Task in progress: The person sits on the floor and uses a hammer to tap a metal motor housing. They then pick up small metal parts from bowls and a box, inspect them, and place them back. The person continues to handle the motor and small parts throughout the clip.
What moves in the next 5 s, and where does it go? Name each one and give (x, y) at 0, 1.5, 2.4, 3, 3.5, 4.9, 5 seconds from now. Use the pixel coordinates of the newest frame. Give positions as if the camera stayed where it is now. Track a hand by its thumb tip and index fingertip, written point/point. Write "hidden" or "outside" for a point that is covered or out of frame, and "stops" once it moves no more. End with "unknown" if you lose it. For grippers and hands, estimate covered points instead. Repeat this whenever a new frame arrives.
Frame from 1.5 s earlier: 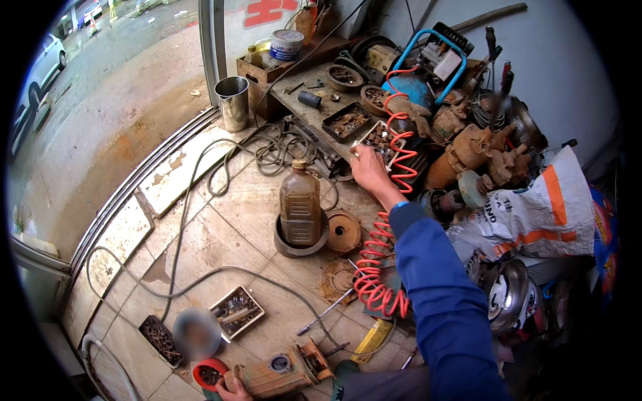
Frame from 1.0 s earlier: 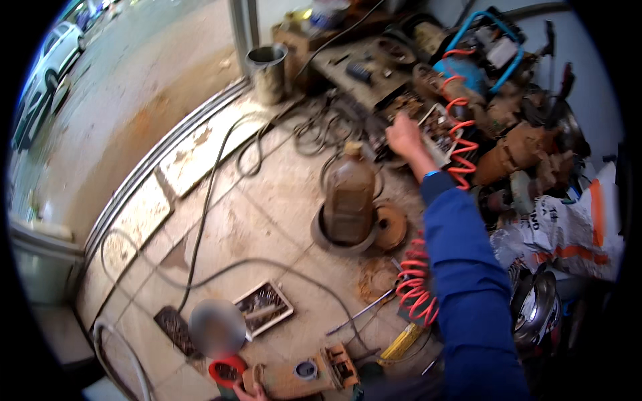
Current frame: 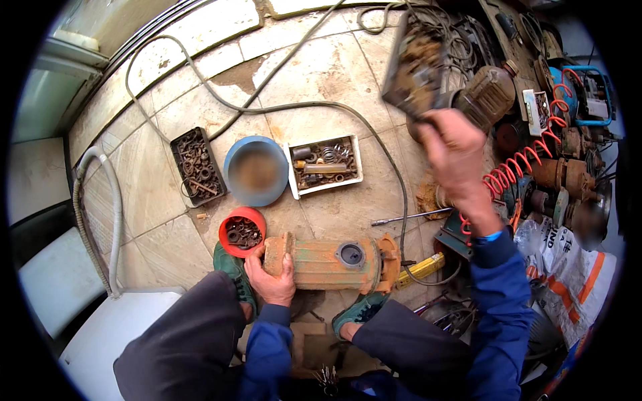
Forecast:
small black tray of brass parts and washers: (417, 64) (299, 183) (299, 183) (300, 183) (301, 182) (347, 77) (345, 78)
left hand: (287, 255)/(264, 248) (299, 261)/(270, 252) unknown
right hand: (425, 126)/(429, 118) (332, 230)/(328, 225) (332, 230)/(327, 223) (332, 231)/(326, 223) (332, 231)/(327, 224) (347, 111)/(356, 110) (347, 108)/(354, 104)

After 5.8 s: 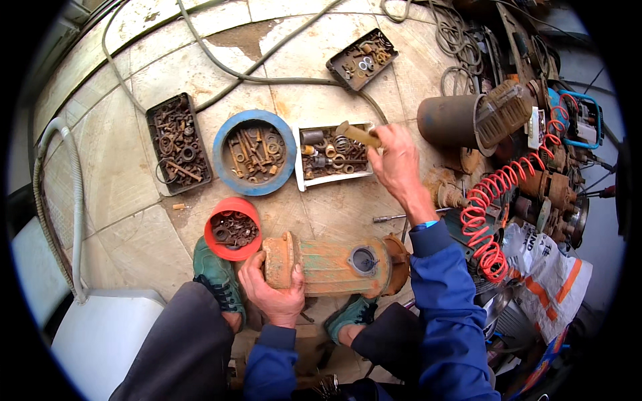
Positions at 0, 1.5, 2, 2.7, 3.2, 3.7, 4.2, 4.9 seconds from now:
flat yellowish-brown bar: (358, 134) (338, 185) stops
dark metal cylindrical sleeve: (313, 136) (313, 136) (313, 136) (314, 136) (354, 148) (341, 141) stops
small dark metal fitting: (317, 160) (317, 160) (317, 160) (317, 160) (317, 160) (319, 164) (355, 129) (306, 140)
right hand: (371, 148)/(374, 138) (349, 162)/(355, 162) (341, 157)/(346, 150) (308, 144)/(326, 144) (349, 158)/(357, 152) (329, 171)/(337, 167) (361, 141)/(363, 137) (380, 153)/(376, 148)

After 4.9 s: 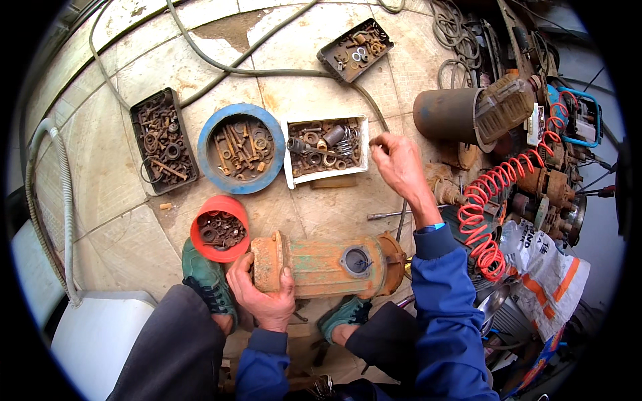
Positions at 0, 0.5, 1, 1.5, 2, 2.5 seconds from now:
rusty motor housing: (323, 266) (322, 266) (320, 268) (313, 267) stops
right hand: (374, 147)/(371, 143) (353, 188)/(346, 159) (315, 183)/(309, 165) (273, 183)/(272, 154) (265, 172)/(258, 145) (276, 170)/(267, 141)

